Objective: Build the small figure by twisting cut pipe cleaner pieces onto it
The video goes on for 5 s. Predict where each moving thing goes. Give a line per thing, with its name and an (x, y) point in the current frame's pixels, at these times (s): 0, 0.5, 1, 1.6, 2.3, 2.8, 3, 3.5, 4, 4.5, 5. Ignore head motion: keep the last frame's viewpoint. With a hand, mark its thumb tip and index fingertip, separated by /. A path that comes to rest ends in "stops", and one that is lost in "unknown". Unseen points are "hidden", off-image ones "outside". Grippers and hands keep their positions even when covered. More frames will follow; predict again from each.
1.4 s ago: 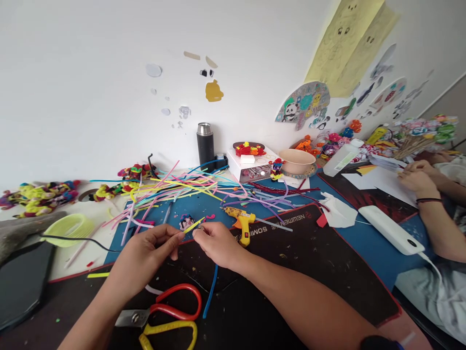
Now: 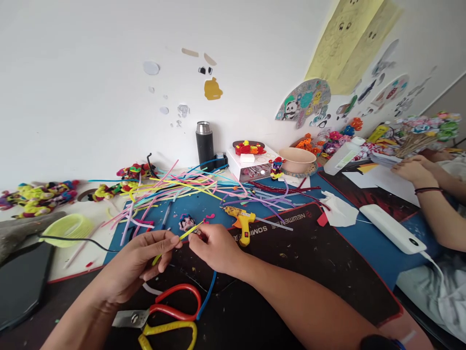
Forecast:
yellow pipe cleaner: (179, 238) (184, 230) (185, 229) (186, 230) (186, 233) (183, 235) (183, 237) (185, 234) (187, 233) (185, 238) (185, 238)
left hand: (187, 239)/(176, 250) (190, 233)/(181, 244) (188, 236)/(182, 245) (187, 234)/(183, 244) (192, 234)/(179, 253) (189, 236)/(179, 250) (187, 236)/(177, 252) (188, 234)/(179, 247) (193, 238)/(183, 248) (188, 236)/(176, 252) (191, 241)/(170, 254)

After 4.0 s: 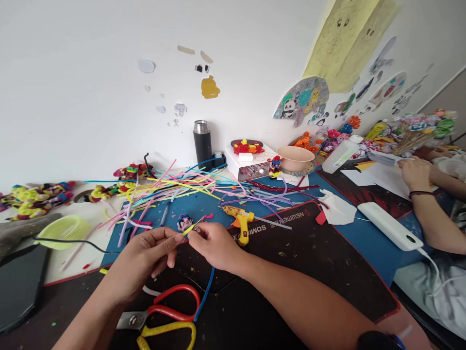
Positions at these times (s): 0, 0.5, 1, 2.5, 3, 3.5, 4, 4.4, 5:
yellow pipe cleaner: (184, 233) (183, 239) (183, 239) (184, 231) (186, 232) (186, 233) (181, 229) (177, 226) (175, 225)
red lighter: (197, 229) (196, 233) (196, 234) (197, 231) (197, 231) (196, 231) (193, 233) (190, 239) (170, 269)
left hand: (191, 238)/(181, 249) (186, 237)/(174, 253) (189, 242)/(168, 255) (192, 234)/(180, 246) (195, 232)/(182, 248) (195, 233)/(183, 248) (187, 230)/(177, 245) (183, 228)/(175, 240) (181, 227)/(175, 239)
right hand: (187, 235)/(202, 244) (188, 238)/(200, 245) (186, 241)/(199, 247) (185, 233)/(202, 245) (189, 236)/(202, 245) (189, 236)/(201, 246) (176, 237)/(191, 246) (173, 249)/(187, 247) (169, 273)/(167, 261)

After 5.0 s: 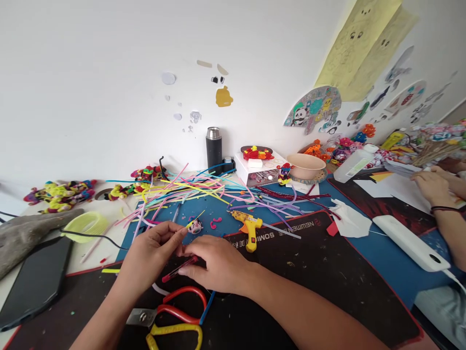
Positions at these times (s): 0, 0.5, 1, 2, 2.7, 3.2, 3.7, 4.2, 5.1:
yellow pipe cleaner: (187, 227) (188, 227) (191, 227) (179, 222) (167, 243) (179, 219) (187, 224) (187, 226) (192, 240)
red lighter: (180, 269) (182, 275) (182, 275) (183, 258) (197, 242) (199, 235) (202, 234) (207, 234) (203, 239)
left hand: (193, 228)/(185, 240) (189, 229)/(186, 237) (191, 232)/(188, 236) (182, 223)/(177, 230) (180, 221)/(175, 225) (183, 220)/(179, 230) (192, 224)/(185, 237) (191, 227)/(184, 242) (197, 240)/(185, 255)
right hand: (178, 273)/(177, 261) (202, 217)/(203, 222) (206, 217)/(208, 221) (181, 264)/(186, 259) (183, 244)/(187, 240) (184, 242)/(195, 243) (195, 229)/(204, 251) (192, 234)/(211, 248) (193, 243)/(208, 253)

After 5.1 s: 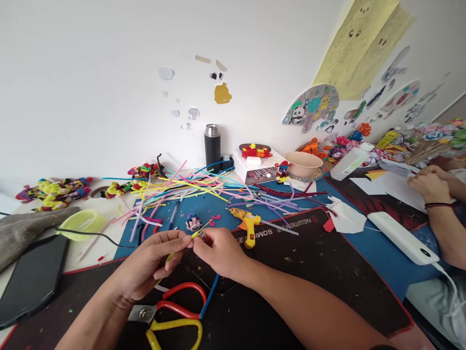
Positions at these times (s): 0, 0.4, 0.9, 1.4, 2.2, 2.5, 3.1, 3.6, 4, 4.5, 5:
yellow pipe cleaner: (191, 236) (192, 236) (192, 234) (183, 224) (183, 223) (185, 224) (191, 228) (170, 217) (165, 215) (160, 215) (114, 207)
red lighter: (202, 235) (201, 236) (201, 236) (190, 247) (178, 262) stops
scissors with red and yellow handles: (156, 315) (156, 315) (156, 315) (156, 315) (156, 315) (156, 315) (156, 315) (156, 315) (156, 315) (159, 314) (166, 258)
left hand: (197, 236)/(184, 252) (195, 236)/(184, 250) (197, 233)/(185, 248) (190, 224)/(178, 239) (194, 228)/(182, 237) (195, 227)/(183, 237) (197, 228)/(188, 237) (174, 218)/(169, 228) (167, 217)/(165, 225) (163, 215)/(163, 223) (115, 203)/(119, 212)
right hand: (192, 240)/(207, 250) (190, 242)/(207, 250) (191, 240)/(209, 249) (179, 256)/(198, 259) (171, 271)/(171, 260) (189, 236)/(188, 236) (204, 215)/(207, 220) (199, 221)/(204, 231) (155, 303)/(170, 286) (170, 335)/(169, 314) (157, 291)/(180, 271)

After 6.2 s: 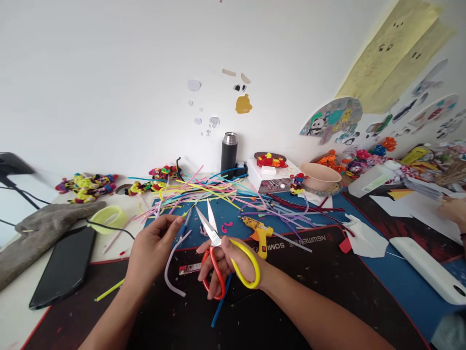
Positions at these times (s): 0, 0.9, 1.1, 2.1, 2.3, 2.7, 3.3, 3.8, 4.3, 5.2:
yellow pipe cleaner: (183, 217) (194, 226) (195, 228) (195, 228) (195, 228) (195, 228) (195, 228) (195, 228) (195, 228) (175, 215)
scissors with red and yellow handles: (218, 244) (213, 249) (213, 249) (213, 249) (213, 250) (213, 250) (213, 250) (214, 250) (214, 250) (203, 276)
left hand: (185, 216)/(182, 225) (195, 229)/(189, 240) (196, 229)/(191, 241) (196, 230)/(192, 240) (198, 229)/(192, 241) (199, 227)/(192, 239) (200, 227)/(192, 239) (199, 227)/(191, 240) (200, 227)/(191, 239) (181, 215)/(173, 229)
right hand: (224, 232)/(197, 253) (195, 254)/(206, 265) (196, 253)/(206, 264) (195, 254)/(207, 265) (196, 254)/(207, 265) (195, 257)/(208, 266) (195, 257)/(207, 265) (194, 256)/(207, 265) (193, 257)/(207, 264) (181, 309)/(194, 285)

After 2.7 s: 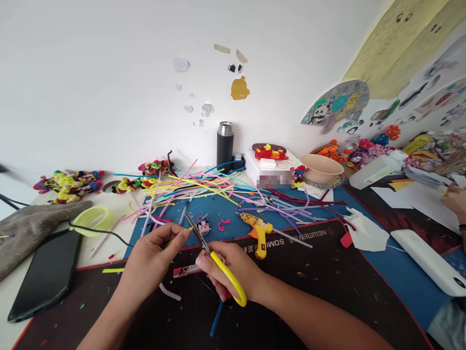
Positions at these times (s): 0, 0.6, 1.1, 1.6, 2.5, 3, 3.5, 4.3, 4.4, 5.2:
yellow pipe cleaner: (189, 229) (188, 230) (188, 230) (188, 230) (165, 218) (176, 225) (186, 231) stops
scissors with red and yellow handles: (209, 253) (209, 253) (209, 253) (209, 253) (198, 281) (206, 256) stops
left hand: (192, 230)/(186, 241) (193, 230)/(186, 241) (192, 230)/(185, 242) (193, 230)/(185, 242) (170, 218)/(164, 232) (182, 224)/(172, 239) (190, 231)/(181, 243) stops
right hand: (188, 263)/(204, 269) (188, 263)/(203, 268) (187, 262)/(203, 268) (186, 264)/(203, 268) (174, 322)/(189, 291) (185, 267)/(200, 272) stops

